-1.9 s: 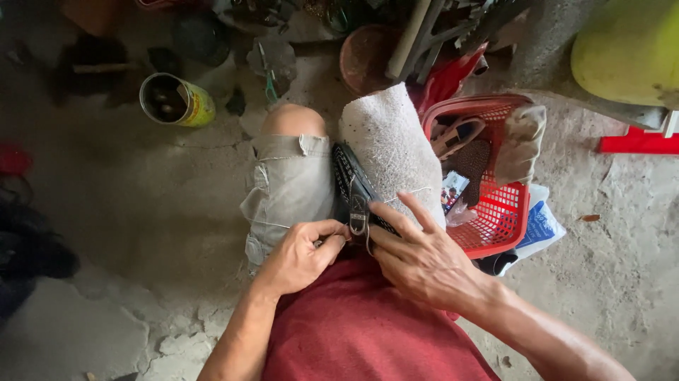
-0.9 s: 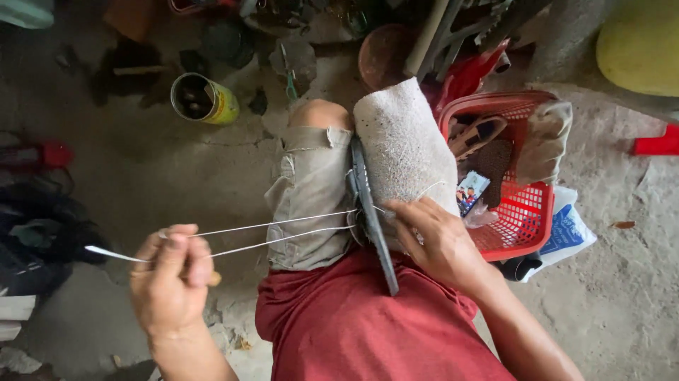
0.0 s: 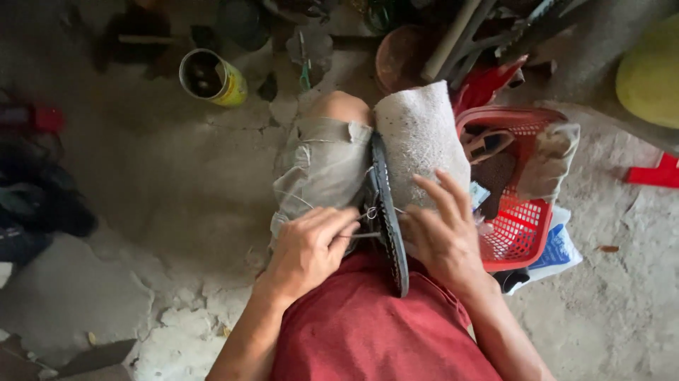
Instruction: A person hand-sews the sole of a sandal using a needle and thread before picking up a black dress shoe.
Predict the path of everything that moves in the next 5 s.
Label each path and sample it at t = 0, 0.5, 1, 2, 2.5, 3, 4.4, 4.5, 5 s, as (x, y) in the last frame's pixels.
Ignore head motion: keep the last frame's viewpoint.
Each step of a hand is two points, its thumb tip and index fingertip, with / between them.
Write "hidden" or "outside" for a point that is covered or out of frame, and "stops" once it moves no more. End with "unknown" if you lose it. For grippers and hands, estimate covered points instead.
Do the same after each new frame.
black sandal with white stitching: (387, 214) (387, 210) (392, 204) (403, 201) (402, 201) (402, 201) (376, 213) stops
sewing awl needle with wooden handle: (356, 236) (371, 252) (381, 252) (389, 216) (395, 213) (394, 215) (357, 211) hidden hidden
white thread: (366, 213) (377, 220) (312, 214) (339, 210) (340, 209) (339, 209) (427, 205) (424, 207) (398, 211)
left hand: (356, 226)/(366, 218) (366, 232)/(373, 235) (370, 235)/(375, 239) (376, 239)/(391, 211) (378, 233)/(396, 210) (383, 238)/(393, 211) (349, 215)/(356, 214) (340, 223)/(353, 216) (367, 213)/(362, 219)
right hand: (409, 215)/(406, 213) (447, 246)/(418, 244) (412, 249)/(425, 261) (411, 226)/(444, 235) (416, 224)/(440, 239) (414, 226)/(441, 241) (459, 205)/(469, 212) (463, 196)/(477, 186) (409, 218)/(408, 216)

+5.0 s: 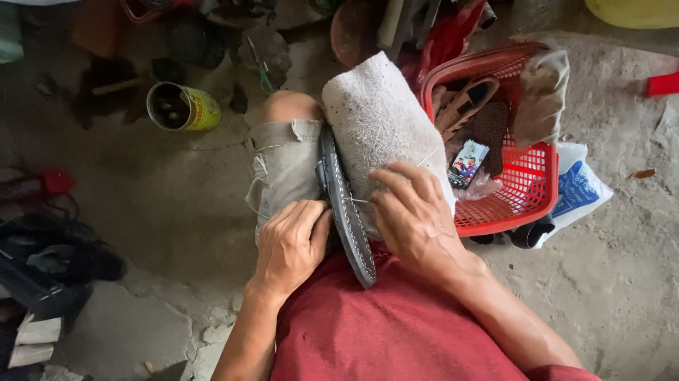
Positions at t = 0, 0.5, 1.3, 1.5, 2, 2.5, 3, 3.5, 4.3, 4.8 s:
black sandal with white stitching: (344, 207) (344, 207) (344, 207) (344, 207) (344, 207) (361, 195) (363, 196) (359, 194) (363, 192) (368, 195)
sewing awl needle with wooden handle: hidden hidden (251, 258) (276, 247) (302, 228) (352, 268) (342, 238) (323, 244) (334, 242) (186, 294)
white thread: (361, 201) (358, 198) (306, 218) (301, 221) (319, 214) (338, 225) (334, 219) (350, 216) (357, 217) (272, 236)
left hand: (330, 211)/(328, 218) (333, 211)/(327, 220) (281, 252)/(249, 268) (309, 244)/(283, 252) (317, 217)/(310, 190) (353, 254)/(347, 268) (346, 230)/(332, 245) (354, 229)/(349, 254) (352, 236)/(351, 237) (163, 280)/(165, 291)
right hand: (373, 206)/(373, 204) (368, 211)/(363, 204) (371, 219)/(359, 196) (392, 232)/(379, 240) (344, 290)/(354, 211) (385, 237)/(381, 227) (386, 235)/(385, 221) (380, 232)/(378, 218) (388, 235)/(387, 218) (395, 233)/(392, 220)

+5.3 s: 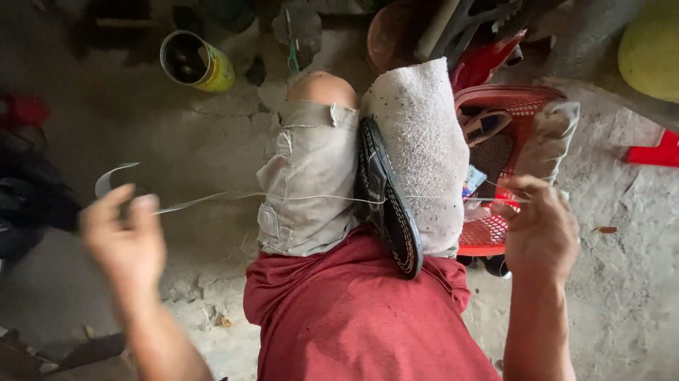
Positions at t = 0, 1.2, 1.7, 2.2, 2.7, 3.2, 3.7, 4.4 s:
black sandal with white stitching: (387, 198) (405, 187) (402, 184) (401, 183) (395, 185) (374, 200) stops
sewing awl needle with wooden handle: (125, 212) (365, 196) (396, 198) (395, 198) (383, 204) (348, 202) hidden hidden
white thread: (324, 197) (377, 202) (331, 196) (331, 195) (361, 191) (402, 197) (402, 195) (348, 199)
left hand: (143, 199)/(131, 190) (341, 216)/(357, 200) (372, 227)/(399, 205) (370, 226)/(398, 203) (363, 214)/(396, 198) (338, 206)/(347, 207) (368, 201)/(356, 213) (348, 225)/(311, 222)
right hand: (537, 195)/(529, 215) (435, 214)/(440, 211) (415, 210)/(439, 210) (415, 212)/(434, 209) (405, 216)/(416, 202) (452, 199)/(460, 208) (412, 236)/(409, 231) (404, 211)/(405, 187)

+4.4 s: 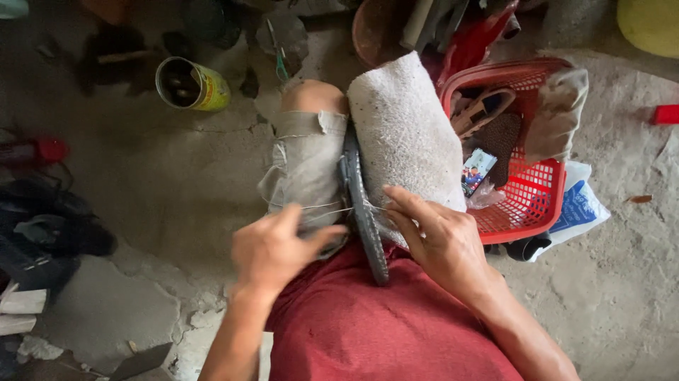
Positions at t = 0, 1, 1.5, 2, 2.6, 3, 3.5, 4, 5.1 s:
black sandal with white stitching: (361, 204) (361, 204) (361, 204) (361, 204) (361, 204) (361, 204) (362, 206) (382, 193) (397, 182)
sewing awl needle with wooden handle: hidden (350, 226) (347, 232) (352, 232) (212, 259) (118, 276) (339, 244) (373, 255) (388, 193)
white thread: (334, 210) (355, 201) (355, 209) (361, 207) (343, 213) (262, 231) (352, 208) (305, 217) (319, 206)
left hand: (337, 235)/(301, 235) (344, 223)/(346, 216) (339, 232)/(331, 240) (344, 229)/(340, 231) (300, 249)/(300, 257) (145, 251)/(150, 283) (334, 233)/(331, 213) (361, 236)/(370, 230) (367, 222)/(389, 199)
right hand: (391, 215)/(388, 192) (544, 219)/(557, 214) unknown

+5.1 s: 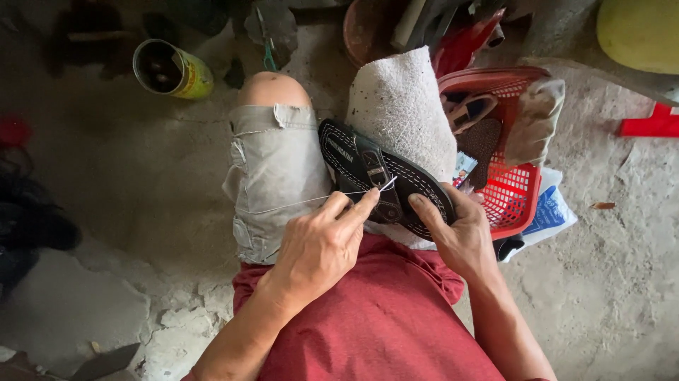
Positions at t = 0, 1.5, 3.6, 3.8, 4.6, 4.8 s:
black sandal with white stitching: (387, 180) (349, 211) stops
sewing awl needle with wooden handle: (380, 189) hidden hidden hidden (319, 204) (321, 206)
white thread: (308, 201) (424, 159) hidden (367, 192) (365, 174) (371, 142)
right hand: (412, 202)/(416, 202) (373, 211)/(370, 190) (378, 267)/(378, 207) (408, 228)/(405, 203) outside unknown

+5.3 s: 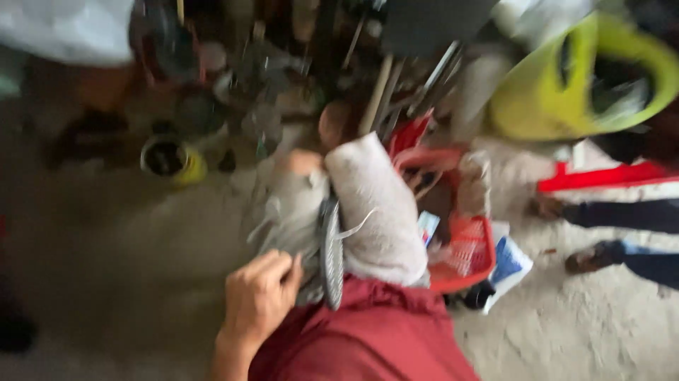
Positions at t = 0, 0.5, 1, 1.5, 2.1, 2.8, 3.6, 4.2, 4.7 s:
black sandal with white stitching: (330, 252) (330, 252) (330, 252) (330, 252) (361, 242) (376, 227) (373, 228) (375, 225) (364, 232)
sewing awl needle with wooden handle: (329, 249) (334, 252) hidden hidden (356, 266) (370, 238) (378, 228) (376, 227) hidden
white thread: (350, 230) (359, 234) (333, 243) (295, 245) (296, 254) (293, 251) (304, 245) (308, 241) (275, 257)
left hand: (299, 258)/(282, 283) (331, 254)/(331, 235) (264, 294)/(265, 304) (238, 258)/(239, 243) (340, 256)/(355, 248) (365, 245)/(368, 225) (362, 251)/(379, 231) (357, 247)/(376, 228) (349, 247)/(368, 230)
right hand: (497, 156)/(564, 94) (414, 262)/(403, 199) (452, 230)/(438, 222) (361, 241)/(364, 245) (369, 279)/(376, 259) (420, 234)/(405, 239) (409, 233)/(399, 235) (393, 245)/(394, 237) (376, 265)/(385, 240)

